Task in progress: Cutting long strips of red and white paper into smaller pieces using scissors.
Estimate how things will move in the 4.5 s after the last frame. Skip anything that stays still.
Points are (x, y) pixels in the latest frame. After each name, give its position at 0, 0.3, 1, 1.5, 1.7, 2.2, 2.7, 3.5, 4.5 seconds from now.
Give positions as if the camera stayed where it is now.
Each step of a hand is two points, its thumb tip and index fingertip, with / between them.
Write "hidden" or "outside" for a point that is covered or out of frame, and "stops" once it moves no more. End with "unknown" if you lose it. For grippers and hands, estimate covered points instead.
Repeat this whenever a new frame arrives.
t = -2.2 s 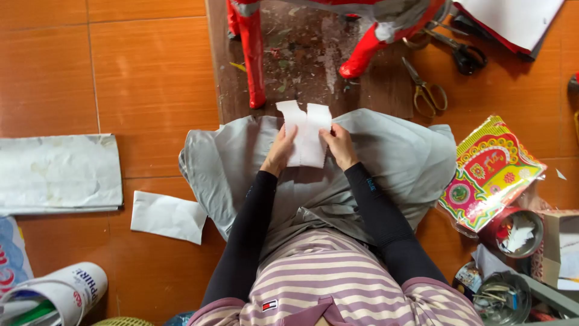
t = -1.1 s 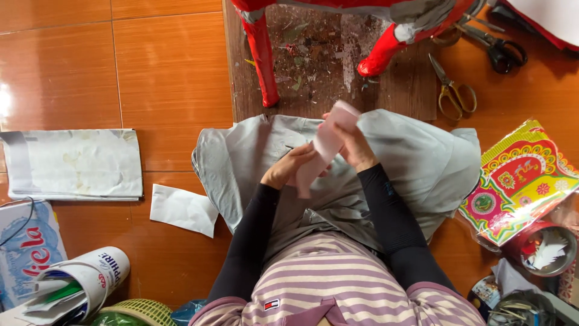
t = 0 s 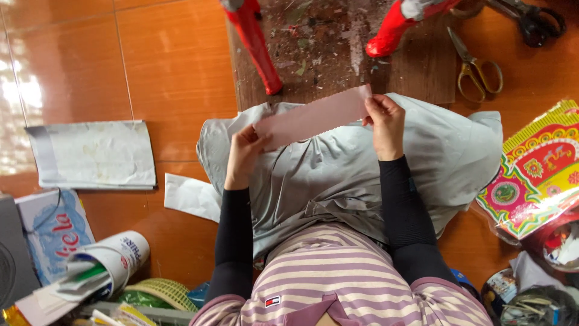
red and white paper strip: (314, 118) (304, 121) (306, 145) (314, 174) (307, 180) (297, 181) (302, 160) (315, 156) (319, 143)
left hand: (269, 136)/(271, 130) (256, 131)/(260, 123) (242, 161)/(245, 156) (255, 185)/(270, 176) (307, 163)/(321, 158) (311, 167)/(317, 179) (309, 145)/(317, 156) (322, 148)/(326, 153) (320, 128)/(328, 139)
right hand: (368, 99)/(364, 99) (360, 106)/(358, 105) (369, 126)/(366, 122) (363, 142)/(362, 143) (342, 151)/(342, 154) (340, 152)/(329, 153) (346, 122)/(337, 102) (319, 129)/(324, 137) (326, 117)/(326, 125)

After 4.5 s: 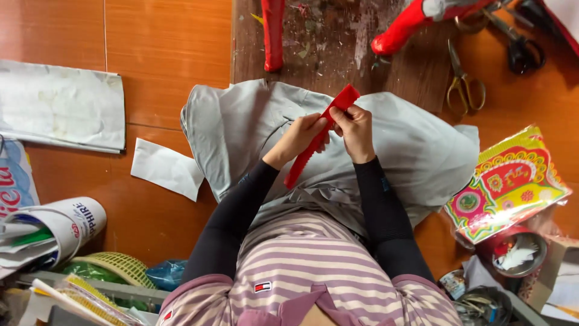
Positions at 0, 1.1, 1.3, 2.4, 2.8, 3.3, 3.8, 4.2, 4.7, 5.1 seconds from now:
red and white paper strip: (321, 134) (361, 105) (361, 106) (308, 103) (286, 126) (305, 150) (242, 113) (202, 103) (196, 111) (199, 115)
gold-handled scissors: (461, 80) (461, 80) (461, 80) (461, 80) (461, 80) (454, 71) (429, 145) (264, 222) (267, 205) (267, 203)
left hand: (325, 118)/(330, 131) (324, 132)/(331, 147) (320, 135)/(326, 152) (283, 94)/(301, 76) (287, 118)/(295, 112) (312, 155)/(322, 152) (239, 105)/(245, 92) (184, 97)/(194, 81) (185, 111)/(195, 90) (189, 114)/(199, 90)
right hand: (333, 108)/(331, 117) (343, 104)/(343, 112) (345, 103)/(344, 111) (365, 108)/(354, 106) (418, 100)/(419, 95) (458, 86)/(474, 79) (435, 139)/(434, 116) (287, 233)/(263, 214) (291, 197)/(261, 198) (295, 194)/(261, 196)

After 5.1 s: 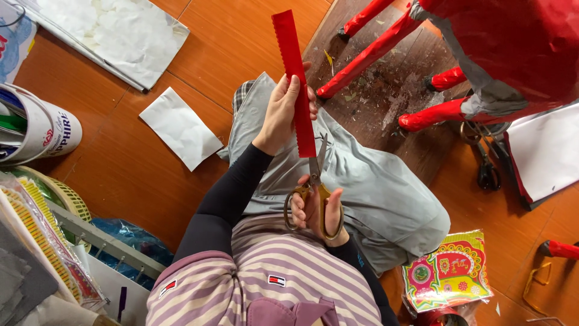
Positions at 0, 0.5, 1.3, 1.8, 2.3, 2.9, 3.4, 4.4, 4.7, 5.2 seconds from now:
red and white paper strip: (296, 83) (300, 81) (313, 94) (322, 114) (328, 131) (333, 149) (322, 167) (330, 182) (346, 179) (378, 155)
gold-handled scissors: (315, 187) (314, 190) (318, 178) (328, 176) (341, 175) (342, 174) (340, 182) (393, 161) (408, 155) (466, 138)
left hand: (294, 76)/(308, 65) (297, 75)/(307, 80) (310, 88)/(317, 92) (320, 104)/(327, 106) (327, 115)/(335, 117) (333, 138)/(342, 140) (323, 119)/(327, 107) (339, 153)/(342, 142) (352, 170)/(357, 148) (341, 177)/(355, 177)
right hand: (345, 190)/(302, 181) (327, 194)/(301, 186) (327, 181)/(304, 175) (338, 179)/(312, 180) (347, 180)/(315, 174) (350, 170)/(319, 180) (347, 182)/(315, 179) (357, 164)/(377, 148) (374, 162)/(392, 144) (423, 136)/(454, 127)

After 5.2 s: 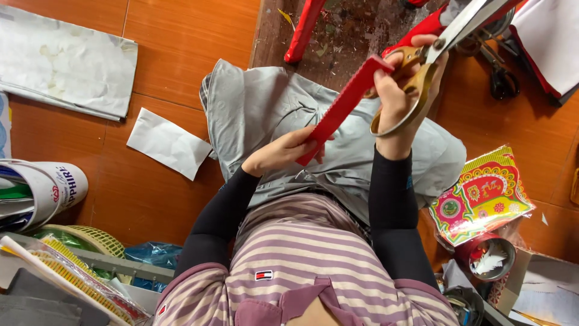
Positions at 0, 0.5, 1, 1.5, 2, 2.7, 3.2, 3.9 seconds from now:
red and white paper strip: (343, 109) (265, 83) (266, 89) (265, 95) (260, 95) (260, 95) (269, 106) (283, 122)
gold-handled scissors: (427, 60) (310, 150) (297, 145) (295, 146) (297, 150) (295, 149) (300, 150) (296, 144)
left hand: (315, 143)/(331, 139) (260, 75)/(270, 60) (257, 74)/(264, 62) (249, 68)/(259, 58) (239, 64)/(249, 58) (240, 64)/(250, 58) (249, 71)/(262, 65) (267, 75)/(271, 88)
right hand: (384, 71)/(414, 48) (307, 151)/(299, 145) (286, 151)/(288, 148) (285, 150)/(284, 148) (287, 157)/(286, 149) (285, 156)/(283, 145) (285, 151)/(283, 143) (285, 154)/(285, 135)

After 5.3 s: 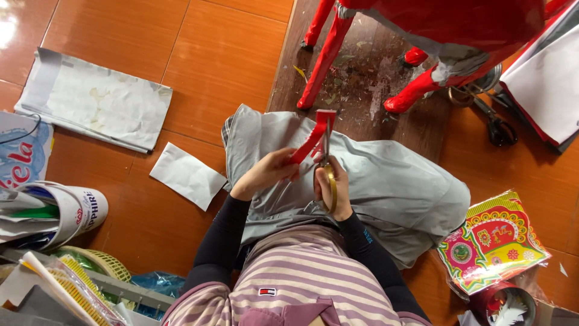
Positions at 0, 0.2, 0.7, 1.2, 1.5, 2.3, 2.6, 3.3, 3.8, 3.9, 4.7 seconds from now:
red and white paper strip: (313, 140) (321, 145) (328, 147) (328, 148) (329, 145) (278, 95) (286, 98) (296, 116) (298, 122) (299, 124) (299, 128)
gold-handled scissors: (327, 163) (333, 159) (338, 159) (337, 158) (335, 157) (311, 162) (307, 161) (306, 161) (311, 163) (312, 164) (314, 171)
left hand: (297, 165)/(302, 159) (297, 170)/(305, 163) (306, 172)/(314, 176) (311, 179)/(315, 179) (308, 174)/(315, 184) (276, 90)/(291, 94) (284, 99)/(298, 103) (284, 97)/(301, 102) (287, 101)/(304, 106) (286, 100)/(303, 105) (286, 97)/(299, 101)
right hand: (319, 169)/(315, 163) (326, 165)/(321, 160) (330, 163)/(327, 159) (329, 161)/(328, 153) (327, 159)/(327, 151) (300, 174)/(303, 156) (295, 168)/(300, 154) (293, 165)/(297, 158) (297, 164)/(299, 157) (297, 165)/(300, 159) (298, 169)/(302, 160)

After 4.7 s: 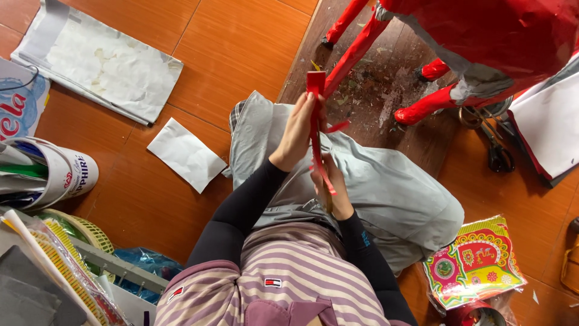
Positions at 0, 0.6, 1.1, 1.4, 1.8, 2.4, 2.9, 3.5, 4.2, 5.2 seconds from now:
red and white paper strip: (317, 129) (319, 146) (318, 147) (322, 157) (321, 159) (343, 160) (237, 67) (206, 102) stops
gold-handled scissors: (324, 174) (322, 173) (325, 174) (326, 170) (325, 172) (359, 142) (337, 145) (284, 181) (305, 187) (318, 164)
small white paper sheet: (186, 155) (186, 155) (186, 155) (186, 155) (186, 155) (186, 155) (186, 155) (186, 155) (172, 156) (280, 134)
left hand: (310, 95)/(321, 102) (311, 101)/(326, 107) (312, 108)/(311, 107) (317, 121)/(318, 123) (315, 123)/(316, 125) (328, 153)/(329, 149) (212, 78)/(214, 66) (220, 106)/(214, 110) (178, 162)/(162, 166) (275, 144)/(270, 125)
right hand: (309, 169)/(313, 161) (309, 165)/(313, 159) (310, 170)/(314, 162) (311, 167)/(319, 157) (311, 171)/(320, 159) (336, 152)/(349, 132) (320, 149)/(326, 136) (274, 181)/(276, 166) (297, 188)/(298, 171) (301, 174)/(313, 157)

